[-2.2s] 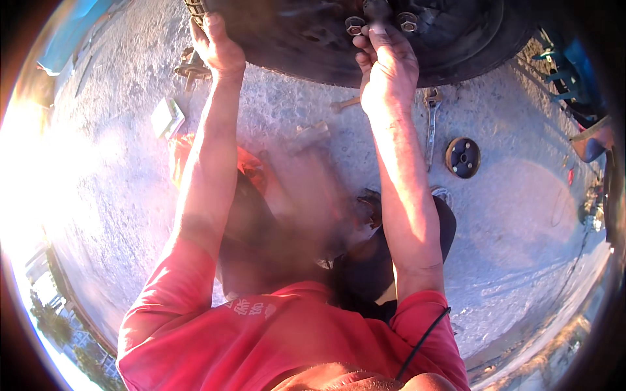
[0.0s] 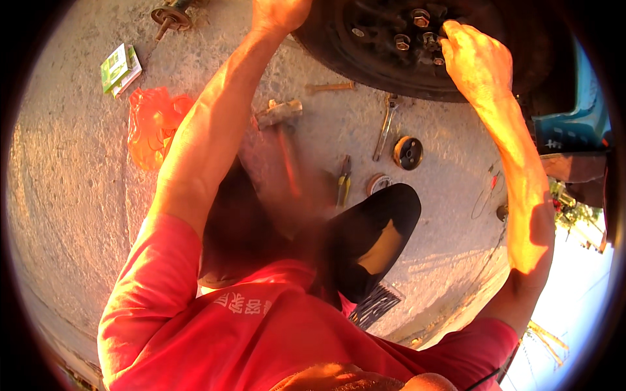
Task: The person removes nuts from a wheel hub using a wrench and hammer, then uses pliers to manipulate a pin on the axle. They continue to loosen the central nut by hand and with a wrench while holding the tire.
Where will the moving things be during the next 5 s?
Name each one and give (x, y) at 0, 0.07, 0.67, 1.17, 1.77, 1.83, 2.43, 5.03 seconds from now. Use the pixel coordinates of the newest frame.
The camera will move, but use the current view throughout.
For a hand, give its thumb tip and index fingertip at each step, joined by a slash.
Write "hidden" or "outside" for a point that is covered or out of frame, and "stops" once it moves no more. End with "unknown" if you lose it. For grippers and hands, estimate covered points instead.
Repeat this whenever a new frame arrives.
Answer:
small folding stool: (375, 306) (375, 306) (375, 306) (375, 306) (375, 306) (375, 306) (375, 306) (418, 290)
metal cotter pin: (439, 36) (438, 36) (442, 38) (434, 43) (426, 52) (426, 52) hidden hidden
right hand: (446, 40)/(449, 30) (445, 40)/(446, 30) (451, 47)/(453, 38) (442, 49)/(444, 43) (427, 96)/(434, 86) (408, 118)/(413, 111) (333, 171)/(341, 170) (437, 250)/(433, 257)

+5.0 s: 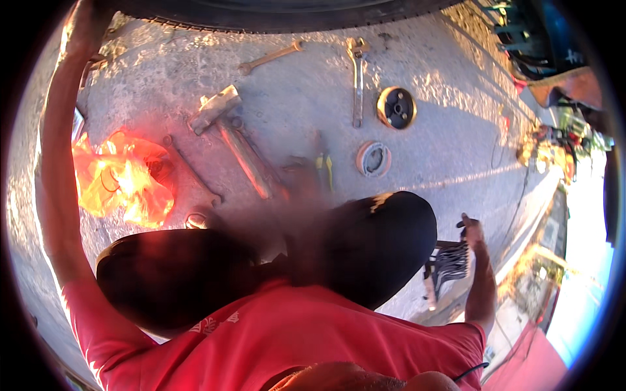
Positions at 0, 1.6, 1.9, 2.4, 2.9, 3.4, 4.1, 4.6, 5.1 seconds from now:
green and yellow pliers: (324, 164) (292, 100) (300, 89) (339, 39) outside outside outside outside outside
small folding stool: (448, 266) (497, 207) stops
right hand: (461, 216)/(457, 224) (298, 125)/(305, 113) (316, 105)/(289, 85) (339, 91)/(319, 85) (420, 26)/outside (450, 4)/outside outside outside outside

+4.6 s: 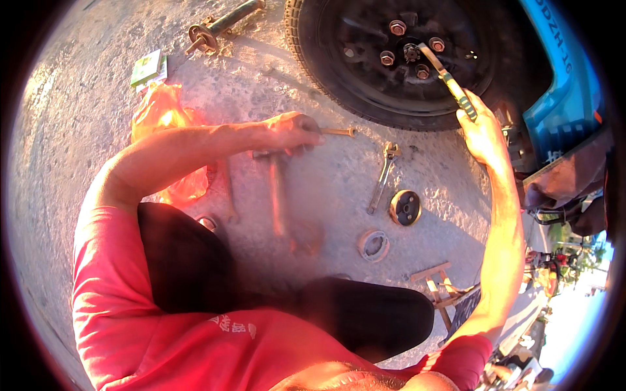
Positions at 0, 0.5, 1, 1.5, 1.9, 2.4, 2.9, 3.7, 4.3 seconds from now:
green and yellow pliers: (450, 82) (445, 80) (396, 124) (397, 111) (404, 109) (414, 93) (407, 120) (401, 113) (395, 103)
left hand: (321, 139)/(313, 141) (315, 137)/(309, 139) (342, 124)/(332, 129) (354, 125)/(342, 130) (349, 125)/(338, 130) (348, 128)/(339, 130) (342, 115)/(333, 122) (413, 96)/(404, 105) (410, 85)/(396, 92)
right hand: (461, 110)/(465, 94) (466, 114)/(469, 89) (394, 139)/(375, 135) (401, 120)/(376, 111) (407, 125)/(386, 112) (422, 107)/(400, 102) (406, 143)/(388, 123) (401, 138)/(382, 119) (393, 119)/(376, 111)

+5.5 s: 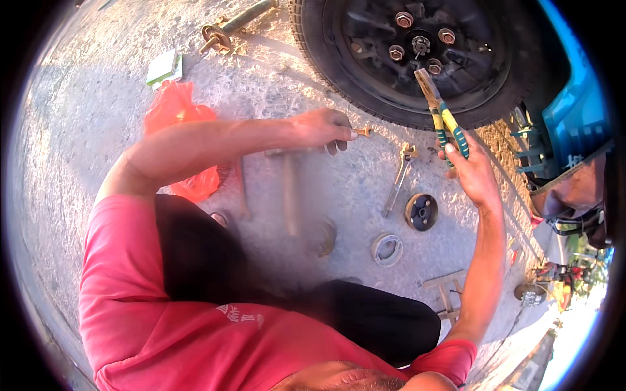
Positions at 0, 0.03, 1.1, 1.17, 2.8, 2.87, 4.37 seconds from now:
green and yellow pliers: (440, 112) (440, 110) (451, 95) (453, 95) (436, 119) (439, 111) (347, 200)
left hand: (356, 134)/(346, 139) (355, 135)/(346, 139) (347, 132)/(339, 136) (348, 132)/(339, 137) (340, 135)/(334, 137) (340, 135)/(333, 138) (351, 68)/(345, 49)
right hand: (448, 144)/(448, 129) (448, 142)/(449, 126) (467, 108)/(453, 122) (467, 109)/(453, 123) (453, 135)/(453, 132) (458, 125)/(457, 124) (359, 209)/(361, 210)

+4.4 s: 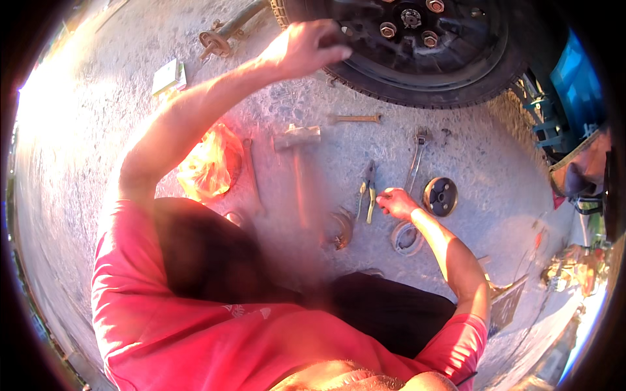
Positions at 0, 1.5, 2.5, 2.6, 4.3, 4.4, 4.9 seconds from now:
long ring wrench: hidden hidden (373, 162) (381, 155) (427, 92) (424, 88) (411, 74)
left hand: (344, 52)/(336, 35) (282, 130)/(283, 120) outside/(258, 5) outside outside outside (270, 11)/(275, 14)
right hand: (376, 199)/(378, 200) (374, 194)/(379, 198) (364, 164)/(361, 163) (388, 156)/(384, 153) (428, 100)/(414, 107) (422, 95)/(407, 102) (408, 79)/(391, 79)

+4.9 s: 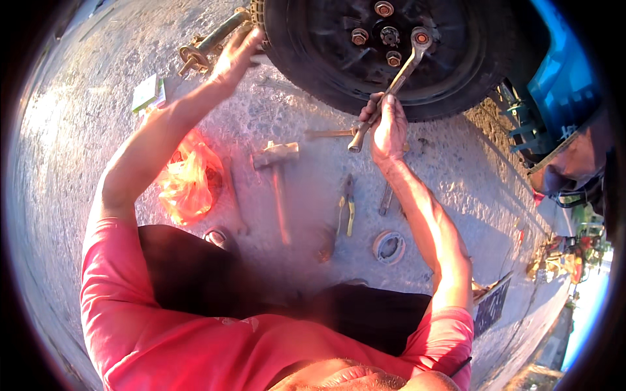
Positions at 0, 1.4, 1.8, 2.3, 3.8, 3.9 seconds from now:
long ring wrench: (390, 91) outside outside outside (413, 83) (421, 93)
left hand: (254, 29)/(259, 31) (267, 38)/(278, 39) (267, 32)/(280, 34) outside (276, 48)/(283, 52) (267, 36)/(273, 42)
right hand: (387, 96)/(371, 97) outside outside outside (405, 79)/(388, 74) (400, 99)/(388, 98)

